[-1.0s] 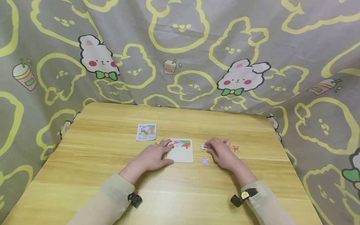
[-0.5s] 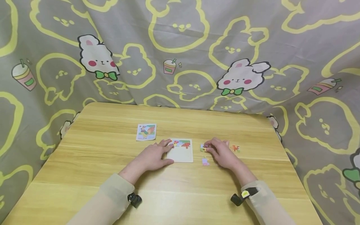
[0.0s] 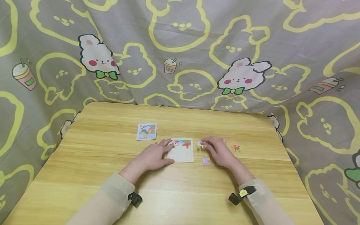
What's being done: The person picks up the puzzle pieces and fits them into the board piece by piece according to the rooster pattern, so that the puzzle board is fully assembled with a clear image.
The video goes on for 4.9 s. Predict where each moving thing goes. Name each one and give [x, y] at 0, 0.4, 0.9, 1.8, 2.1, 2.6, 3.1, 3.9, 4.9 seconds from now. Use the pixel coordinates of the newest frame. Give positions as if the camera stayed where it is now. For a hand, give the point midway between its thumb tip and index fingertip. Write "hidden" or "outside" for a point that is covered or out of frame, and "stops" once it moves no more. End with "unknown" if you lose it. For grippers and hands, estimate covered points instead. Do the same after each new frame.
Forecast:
rooster chest puzzle piece: [200, 145] [193, 146] [181, 148] [173, 149] stops
right hand: [203, 144] [195, 144] [183, 148] [175, 148] stops

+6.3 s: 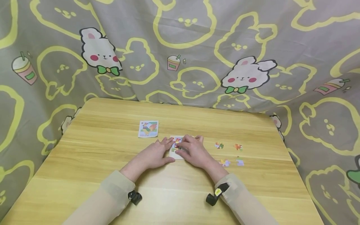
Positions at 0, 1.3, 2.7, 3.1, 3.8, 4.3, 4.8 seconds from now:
right hand: [176, 149] [177, 148] [210, 144] [217, 144] [222, 146] [221, 147] [218, 144]

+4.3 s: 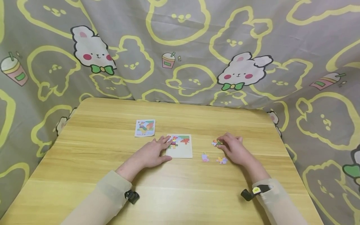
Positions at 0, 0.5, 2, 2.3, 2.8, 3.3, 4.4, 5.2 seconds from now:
green and white puzzle piece: [217, 143] [213, 141] [184, 144] [181, 145] [178, 145] stops
right hand: [218, 144] [215, 142] [186, 145] [183, 146] [179, 148] [179, 146] [176, 146] [176, 146]

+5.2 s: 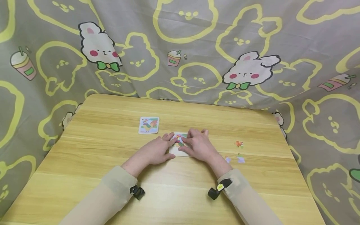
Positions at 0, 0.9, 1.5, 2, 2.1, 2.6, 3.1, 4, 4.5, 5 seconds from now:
right hand: [180, 144] [185, 143] [182, 143] [182, 144] [183, 144] [195, 142] [216, 140] [242, 142] [243, 147] [242, 146]

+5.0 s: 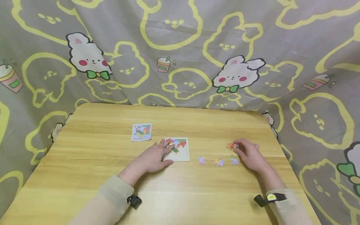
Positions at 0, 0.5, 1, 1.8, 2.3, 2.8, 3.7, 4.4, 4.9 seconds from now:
orange tail puzzle piece: [231, 146] [231, 146] [231, 145] [218, 140] [204, 140] [196, 141] [183, 147] stops
right hand: [235, 147] [235, 146] [234, 147] [221, 142] [207, 143] [199, 144] [186, 149] stops

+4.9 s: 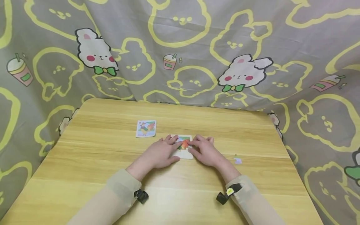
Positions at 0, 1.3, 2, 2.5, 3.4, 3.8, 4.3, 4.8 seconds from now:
left hand: [181, 151] [184, 151] [184, 150] [174, 150] stops
right hand: [188, 147] [188, 148] [188, 146] [191, 147] [209, 154] [207, 159] stops

